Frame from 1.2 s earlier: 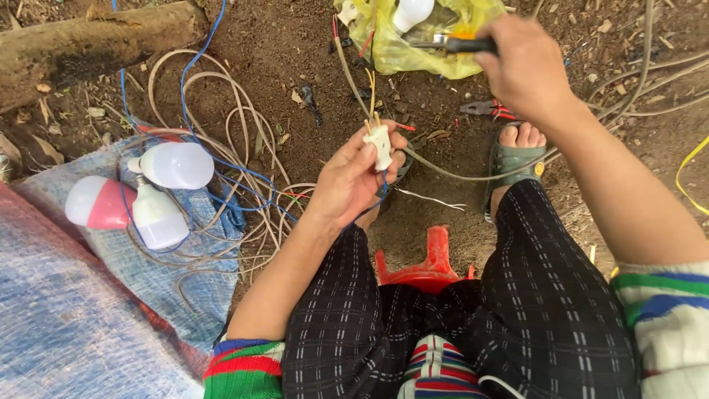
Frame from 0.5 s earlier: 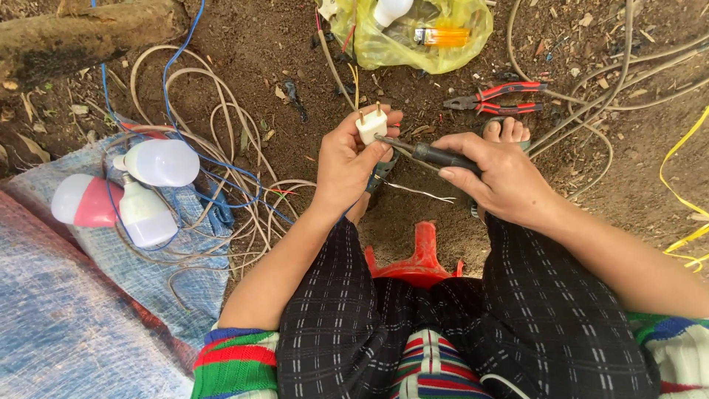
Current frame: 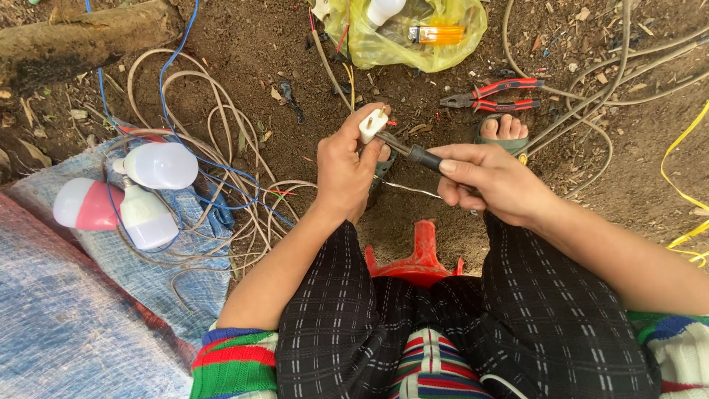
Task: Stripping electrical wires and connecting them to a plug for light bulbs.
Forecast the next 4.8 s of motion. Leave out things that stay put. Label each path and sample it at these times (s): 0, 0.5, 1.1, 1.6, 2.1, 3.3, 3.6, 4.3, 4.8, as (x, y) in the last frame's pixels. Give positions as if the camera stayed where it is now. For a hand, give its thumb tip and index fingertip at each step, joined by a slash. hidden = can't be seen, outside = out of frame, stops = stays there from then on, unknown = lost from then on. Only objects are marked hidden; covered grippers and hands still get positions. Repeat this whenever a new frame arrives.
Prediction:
white two-pin plug with blue wire: (372, 125) (367, 125) (373, 125) (375, 132) (373, 128) (375, 132) (372, 133) (373, 141) (373, 142)
black-handled screwdriver: (422, 157) (418, 159) (426, 151) (431, 146) (429, 147) (433, 145) (432, 143) (434, 147) (433, 149)
left hand: (381, 142)/(380, 108) (373, 142)/(375, 113) (377, 143)/(381, 102) (380, 152)/(388, 129) (378, 150)/(384, 130) (385, 154)/(387, 127) (384, 156)/(384, 124) (386, 165)/(385, 136) (387, 165)/(386, 137)
right hand: (444, 166)/(421, 156) (431, 171)/(421, 148) (440, 151)/(431, 143) (441, 149)/(441, 135) (431, 159)/(440, 141) (431, 149)/(435, 129) stops

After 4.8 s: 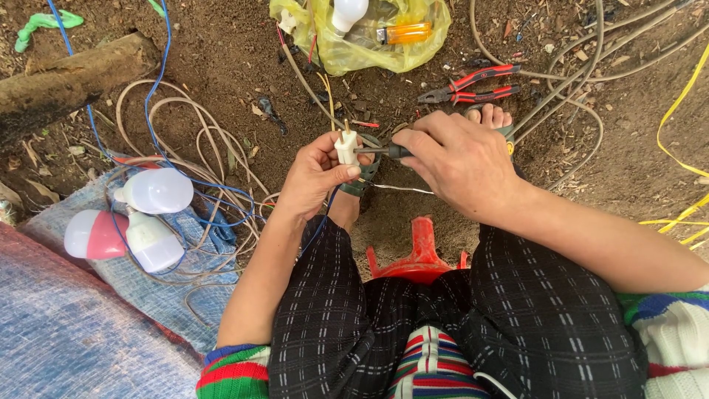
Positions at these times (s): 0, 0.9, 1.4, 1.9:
white two-pin plug with blue wire: (347, 149) (349, 151) (348, 151) (350, 109)
black-handled screwdriver: (400, 151) (402, 154) (402, 153) (434, 124)
left hand: (362, 170)/(360, 142) (363, 172)/(360, 144) (365, 172)/(362, 144) (371, 133)/(358, 105)
right hand: (399, 155)/(400, 137) (396, 165)/(406, 141) (396, 161)/(402, 139) (429, 135)/(431, 115)

